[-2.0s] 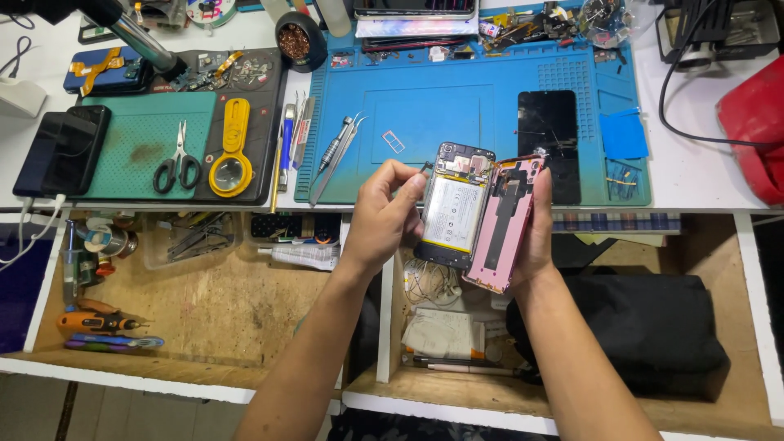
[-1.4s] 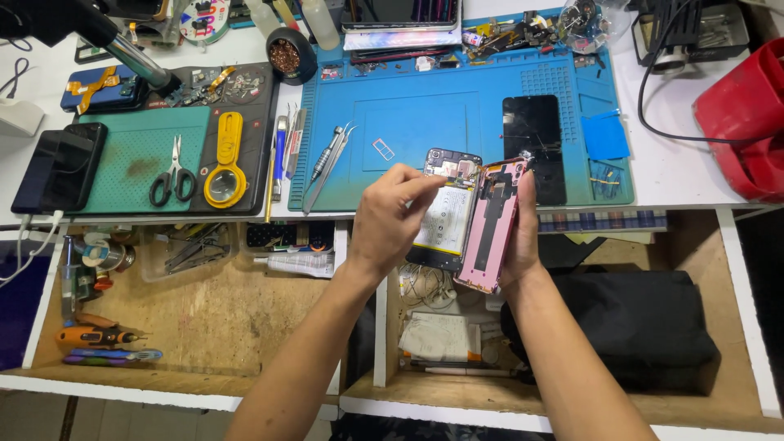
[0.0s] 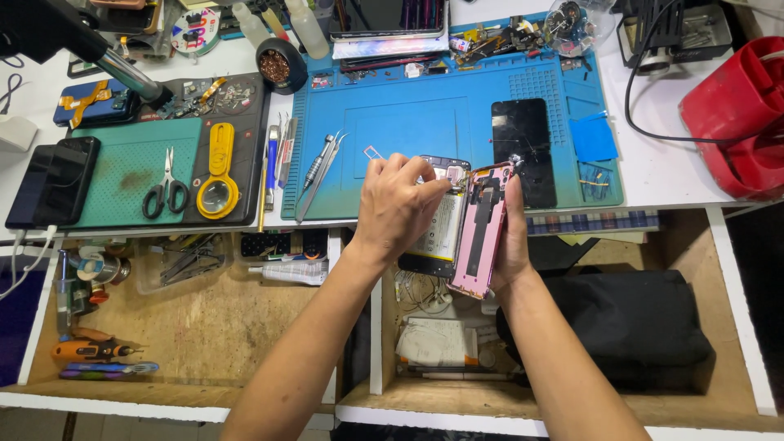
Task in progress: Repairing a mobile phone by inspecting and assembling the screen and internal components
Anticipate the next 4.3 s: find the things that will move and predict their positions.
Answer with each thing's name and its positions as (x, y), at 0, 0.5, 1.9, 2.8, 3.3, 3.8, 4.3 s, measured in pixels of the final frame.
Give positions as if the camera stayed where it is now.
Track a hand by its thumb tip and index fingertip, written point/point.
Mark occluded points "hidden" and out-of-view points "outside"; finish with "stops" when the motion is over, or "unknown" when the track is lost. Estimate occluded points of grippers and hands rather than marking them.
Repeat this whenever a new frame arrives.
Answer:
opened phone with pink back cover: (461, 224) (458, 218) (443, 204) (458, 225) (455, 223) (443, 208) (452, 219)
left hand: (433, 182)/(444, 190) (431, 184)/(442, 187) (427, 173)/(429, 182) (440, 193)/(445, 181) (443, 196)/(448, 187) (422, 178)/(420, 187) (429, 179)/(430, 185)
right hand: (508, 177)/(450, 169) (504, 168)/(443, 172) (491, 176)/(440, 167) (513, 188)/(462, 176) (507, 184)/(454, 176) (488, 171)/(431, 169) (496, 173)/(442, 171)

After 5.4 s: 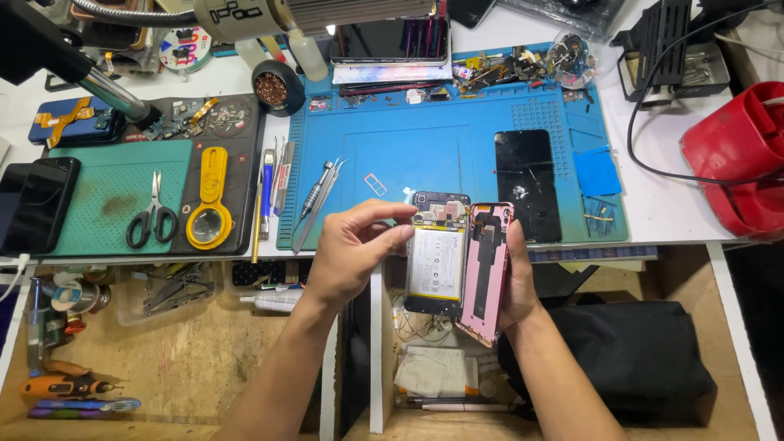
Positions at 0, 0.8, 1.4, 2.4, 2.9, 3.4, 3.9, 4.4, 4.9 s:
left hand: (411, 231)/(416, 210) (435, 233)/(438, 221) (439, 221)/(450, 231) (438, 219)/(443, 226) (439, 219)/(440, 226) (437, 226)/(438, 231) (440, 230)/(442, 234) stops
right hand: (511, 218)/(446, 209) (510, 224)/(449, 213) (510, 210)/(453, 214) (509, 211)/(451, 211) (508, 217)/(453, 220) (509, 222)/(453, 216) (507, 234)/(459, 223) (509, 234)/(463, 225) (508, 229)/(454, 220)

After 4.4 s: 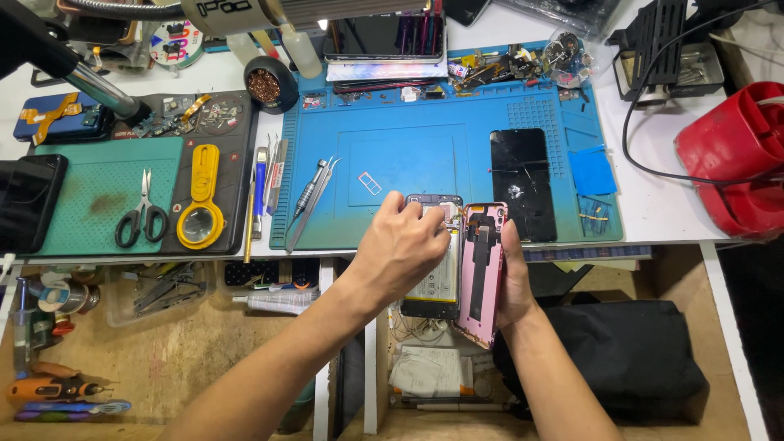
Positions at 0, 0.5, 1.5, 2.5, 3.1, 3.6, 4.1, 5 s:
opened phone with pink back cover: (458, 266) (459, 265) (460, 263) (438, 278) stops
left hand: (436, 232)/(438, 235) (433, 231)/(439, 235) (391, 222)/(359, 171) (417, 236)/(371, 184) (420, 237)/(364, 180) (431, 233)/(364, 168) (430, 235)/(361, 167) (416, 240)/(362, 182)
right hand: (506, 232)/(460, 224) (505, 228)/(451, 219) (510, 222)/(448, 214) (491, 246)/(410, 241) (489, 237)/(411, 236) (486, 230)/(426, 238) (485, 225)/(426, 223) (484, 225)/(425, 223)

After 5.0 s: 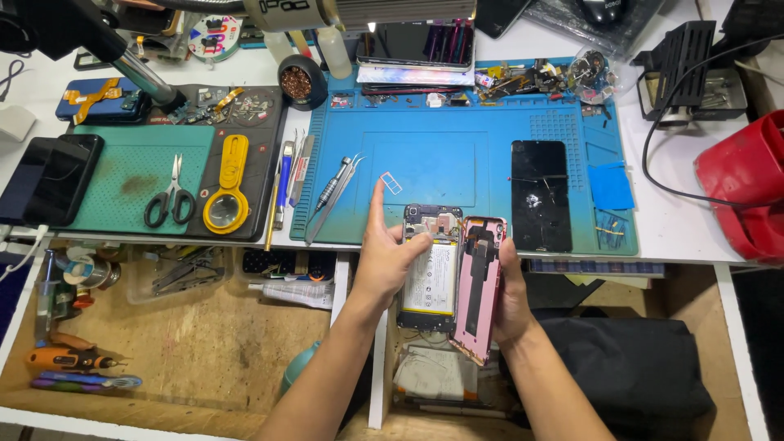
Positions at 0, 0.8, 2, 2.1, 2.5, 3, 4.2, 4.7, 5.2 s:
opened phone with pink back cover: (456, 278) (464, 270) (476, 275) (476, 273) (479, 276) (474, 276) (448, 252) (467, 261) (461, 270)
black and silver precision screwdriver: (332, 185) (332, 185) (332, 185) (333, 181) (305, 156) (325, 194) (303, 215) (339, 216) (319, 219)
curved metal tweezers: (332, 201) (332, 201) (332, 201) (332, 201) (332, 201) (295, 178) hidden hidden (291, 177)
left hand: (433, 241)/(384, 182) (376, 243)/(339, 207) (325, 191)/(324, 183) (326, 188)/(323, 185) (309, 178)/(309, 166) (329, 203)/(317, 200) (305, 207)/(303, 193) (346, 210)/(346, 201) (330, 220)/(291, 196)
right hand: (503, 229)/(446, 224) (525, 235)/(458, 219) (536, 242)/(469, 219) (536, 241)/(471, 219) (539, 243)/(477, 218) (537, 244)/(471, 220) (511, 218)/(442, 217) (527, 233)/(464, 231) (523, 231)/(457, 227)

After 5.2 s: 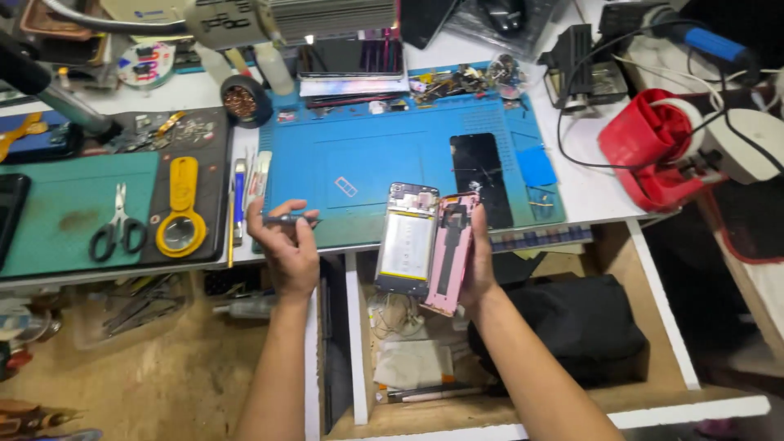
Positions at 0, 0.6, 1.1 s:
black and silver precision screwdriver: (289, 220) (293, 194) (314, 200)
left hand: (300, 222)/(259, 202) (305, 208)/(267, 162) (340, 228)/(326, 207)
right hand: (476, 201)/(420, 208) (483, 209)/(426, 202) (496, 204)/(438, 197)

